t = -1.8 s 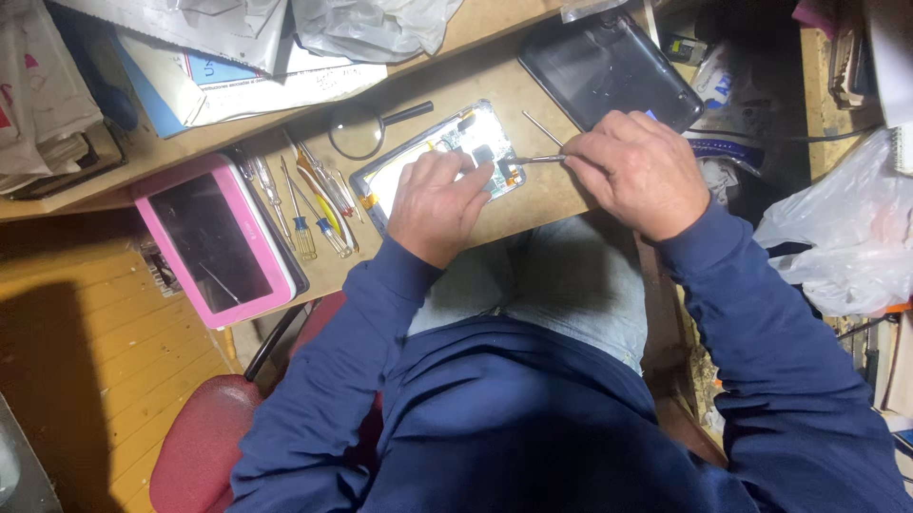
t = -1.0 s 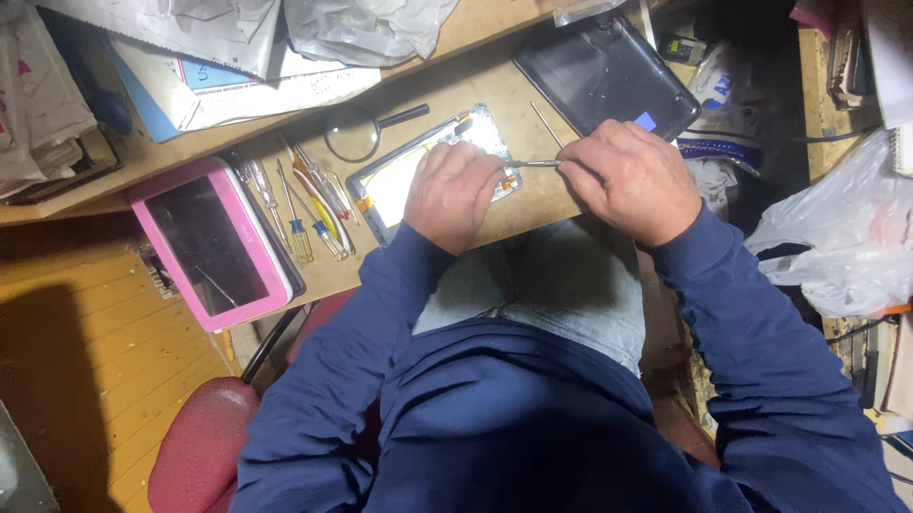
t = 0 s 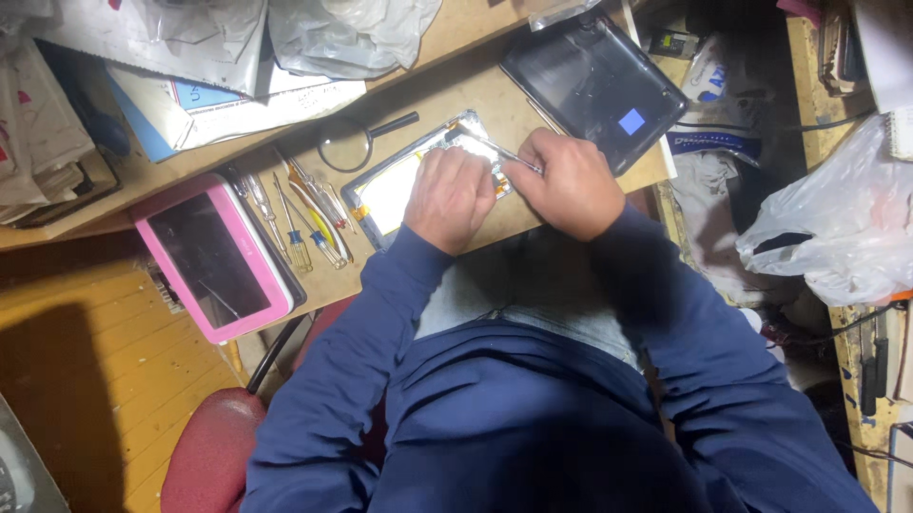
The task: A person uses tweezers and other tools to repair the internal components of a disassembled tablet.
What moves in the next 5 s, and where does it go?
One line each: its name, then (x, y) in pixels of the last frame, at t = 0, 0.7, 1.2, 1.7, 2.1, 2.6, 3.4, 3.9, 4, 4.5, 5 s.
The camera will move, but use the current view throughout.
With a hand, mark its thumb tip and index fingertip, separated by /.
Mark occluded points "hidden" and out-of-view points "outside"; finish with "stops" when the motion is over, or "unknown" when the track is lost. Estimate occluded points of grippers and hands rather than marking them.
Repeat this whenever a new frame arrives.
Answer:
metal pry tool: (511, 155) (507, 149) (511, 150) (521, 154) (538, 154) (687, 148) (687, 183) (670, 184) (649, 193) (548, 191) (510, 176)
small black rectangular piece: hidden hidden hidden hidden hidden (574, 104) (562, 78) (553, 77) stops
left hand: (485, 173)/(481, 172) (495, 195)/(493, 190) (496, 219)/(493, 214) (481, 206)/(479, 199) (462, 186)/(457, 179) (563, 105)/(561, 109) (557, 75)/(543, 68) (498, 127)/(490, 120) (465, 170)/(455, 158) (483, 205)/(462, 179) (475, 204)/(453, 166)
right hand: (509, 165)/(529, 169) (510, 161)/(525, 168) (509, 161)/(527, 166) (512, 161)/(529, 167) (532, 167)/(535, 172) (671, 150)/(667, 152) (672, 173)/(668, 177) (660, 181)/(653, 188) (635, 193)/(631, 195) (537, 199)/(542, 190) (505, 185)/(509, 182)

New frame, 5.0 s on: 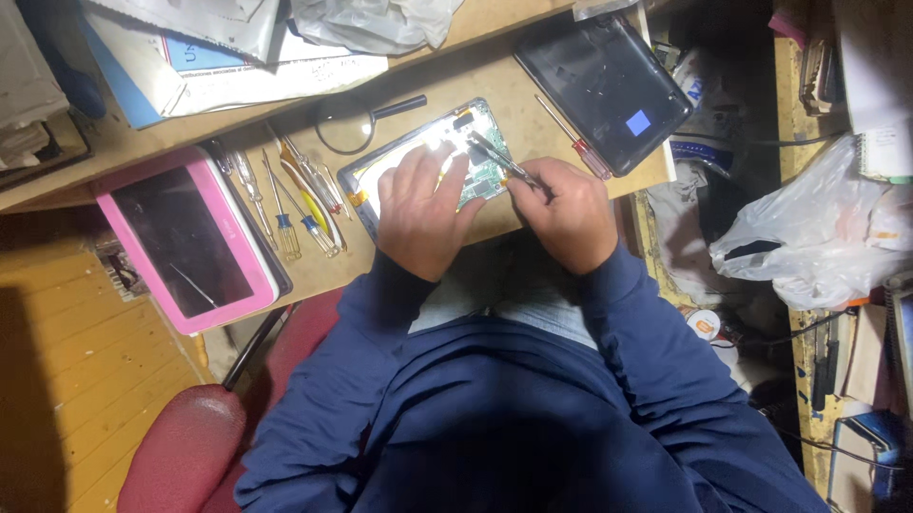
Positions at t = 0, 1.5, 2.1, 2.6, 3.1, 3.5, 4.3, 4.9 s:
metal pry tool: (519, 171) (517, 154) (528, 145) (535, 141) (529, 148) (515, 153) (570, 172) (588, 216)
left hand: (482, 198)/(465, 156) (493, 159)/(492, 173) (506, 168)/(516, 177) (497, 169)/(511, 175) (492, 212)/(467, 147) (479, 210)/(455, 145) stops
right hand: (514, 179)/(517, 177) (519, 167)/(519, 162) (529, 158)/(526, 159) (537, 157)/(529, 155) (530, 168)/(525, 162) (515, 172)/(510, 163) (547, 164)/(541, 171) (559, 200)/(553, 191)

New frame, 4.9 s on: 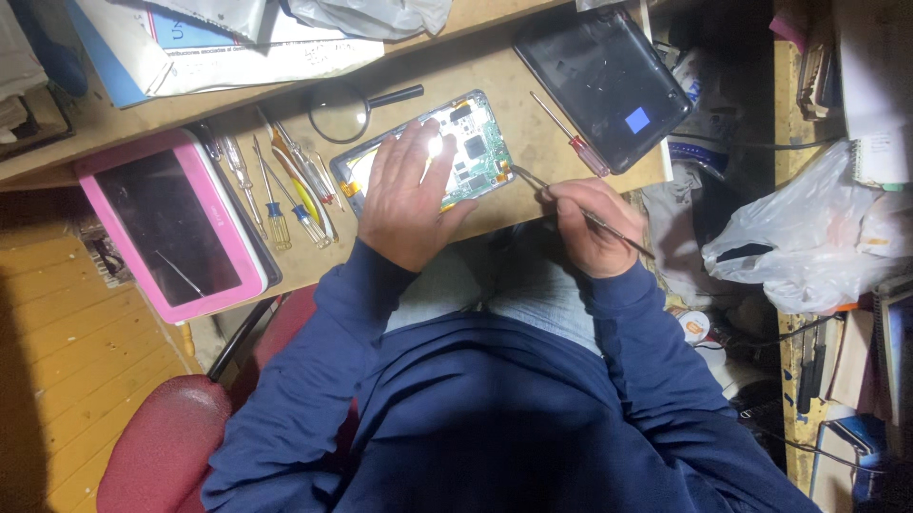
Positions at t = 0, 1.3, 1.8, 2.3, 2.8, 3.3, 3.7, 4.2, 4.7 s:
metal pry tool: (585, 212) (541, 231) (608, 199) (537, 159) (533, 152) (531, 152) (530, 162) stops
left hand: (474, 202)/(453, 138) (475, 200)/(452, 139) (477, 199)/(460, 137) (476, 198)/(454, 137) (477, 202)/(454, 138) (474, 200)/(453, 136) (475, 202)/(459, 142) (484, 190)/(489, 163) (484, 191)/(488, 164)
right hand: (556, 195)/(550, 186) (529, 225)/(524, 208) (588, 180)/(555, 173) (508, 175)/(520, 178) (507, 170)/(517, 165) (509, 171)/(512, 163) (509, 179)/(516, 175) (508, 175)/(514, 165) (509, 172)/(510, 164)

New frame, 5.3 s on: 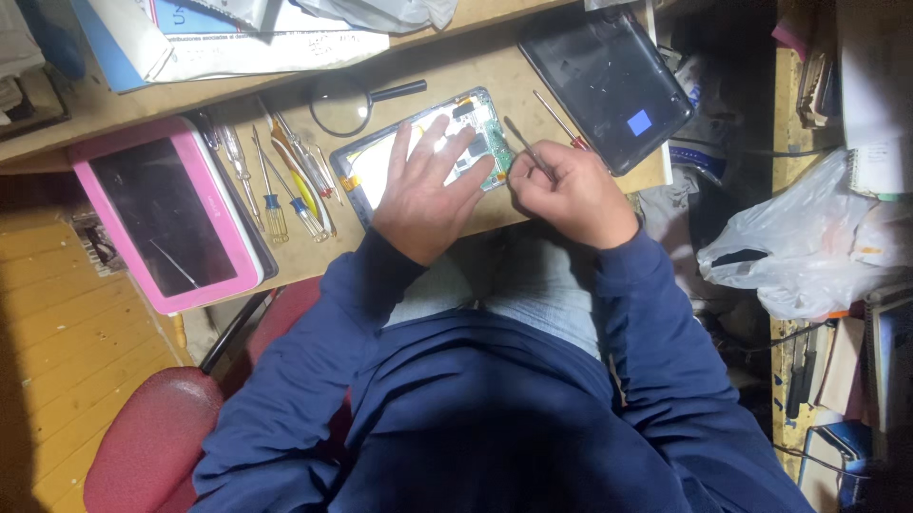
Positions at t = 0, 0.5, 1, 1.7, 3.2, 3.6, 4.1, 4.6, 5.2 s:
metal pry tool: (538, 160) (537, 165) (536, 167) (563, 162) (540, 169) (543, 168) (545, 168) (551, 167) (558, 163)
left hand: (483, 190)/(491, 161) (484, 188)/(496, 165) (477, 177)/(503, 167) (449, 201)/(458, 174) (485, 177)/(483, 184) (496, 182)/(491, 176) (498, 180)/(490, 179) (500, 184)/(493, 182) (503, 186)/(499, 184)
right hand: (519, 186)/(519, 178) (515, 186)/(516, 180) (513, 182)/(515, 179) (539, 176)/(534, 169) (521, 177)/(524, 172) (524, 176)/(527, 168) (523, 177)/(526, 165) (528, 178)/(529, 169) (532, 174)/(532, 165)

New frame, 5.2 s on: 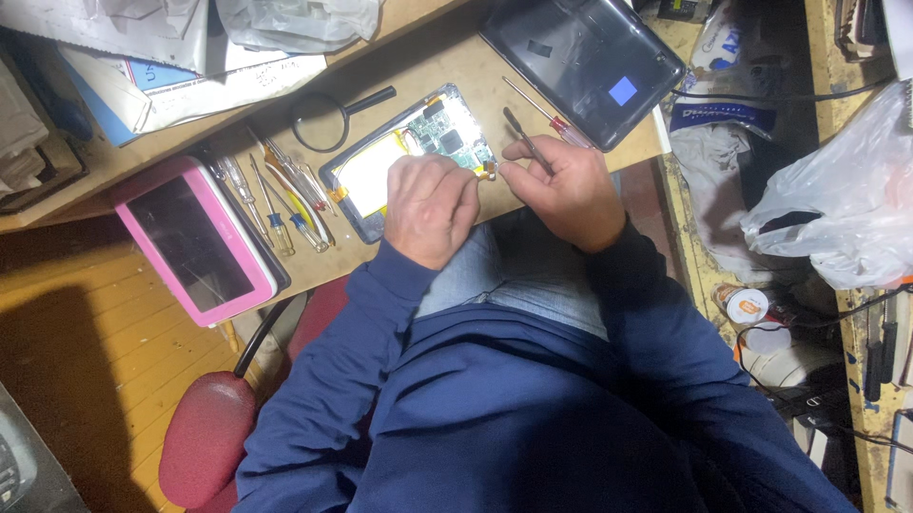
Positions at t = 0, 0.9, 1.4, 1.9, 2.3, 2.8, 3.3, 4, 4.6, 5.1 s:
metal pry tool: (534, 150) (698, 142) (705, 148) (695, 146) (696, 157) (628, 178) (572, 183) (572, 164) (556, 173) (526, 172)
small orange flex cable: (485, 170) (593, 69) (620, 41) (607, 46) stops
left hand: (474, 181)/(471, 180) (587, 79)/(576, 69) (606, 38)/(605, 35) (593, 33)/(598, 25) (496, 97)/(498, 87) (415, 206)/(418, 200) (423, 219)/(424, 211) (433, 211)/(386, 132) (435, 222)/(376, 132) (398, 213)/(396, 213)
right hand: (508, 165)/(509, 155) (668, 125)/(670, 130) (680, 133)/(673, 145) (673, 134)/(664, 147) (670, 135)/(665, 144) (600, 176)/(595, 180) (548, 184)/(551, 188) (549, 166)/(538, 177) (540, 183)/(531, 186) (505, 178)/(491, 190)

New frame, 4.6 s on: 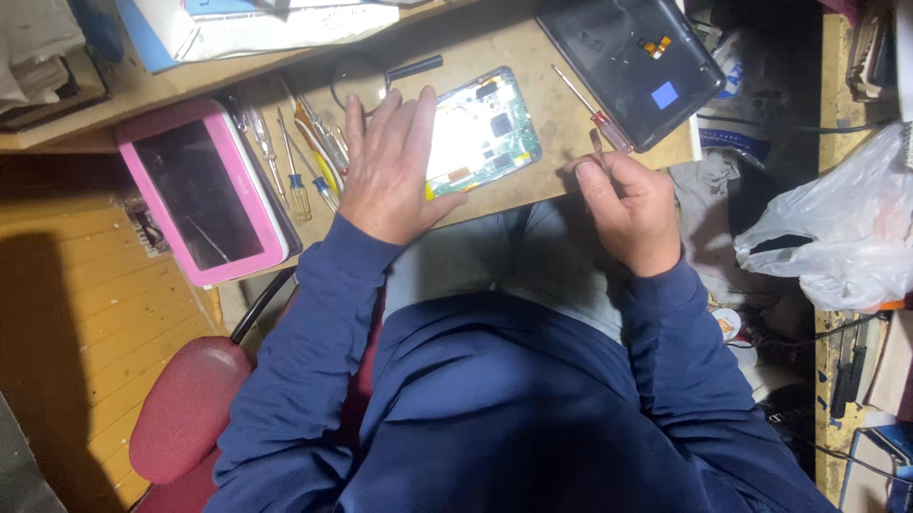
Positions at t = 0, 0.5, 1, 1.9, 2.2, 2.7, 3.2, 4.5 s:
metal pry tool: (602, 160) (579, 153) (520, 173) (543, 188) (544, 188) (542, 188) (558, 172) (555, 175)
left hand: (468, 197)/(429, 94) (432, 184)/(430, 184) (443, 191)/(441, 193) (449, 184)/(443, 192) (450, 183)/(450, 184) (453, 180)/(447, 187) (454, 177)/(447, 194) (457, 169)/(446, 188)
right hand: (585, 168)/(573, 172) (557, 157)/(538, 168) (492, 174)/(486, 176) (517, 179)/(510, 188) (518, 177)/(513, 188) (512, 177)/(505, 190) (537, 163)/(525, 169) (538, 164)/(520, 168)

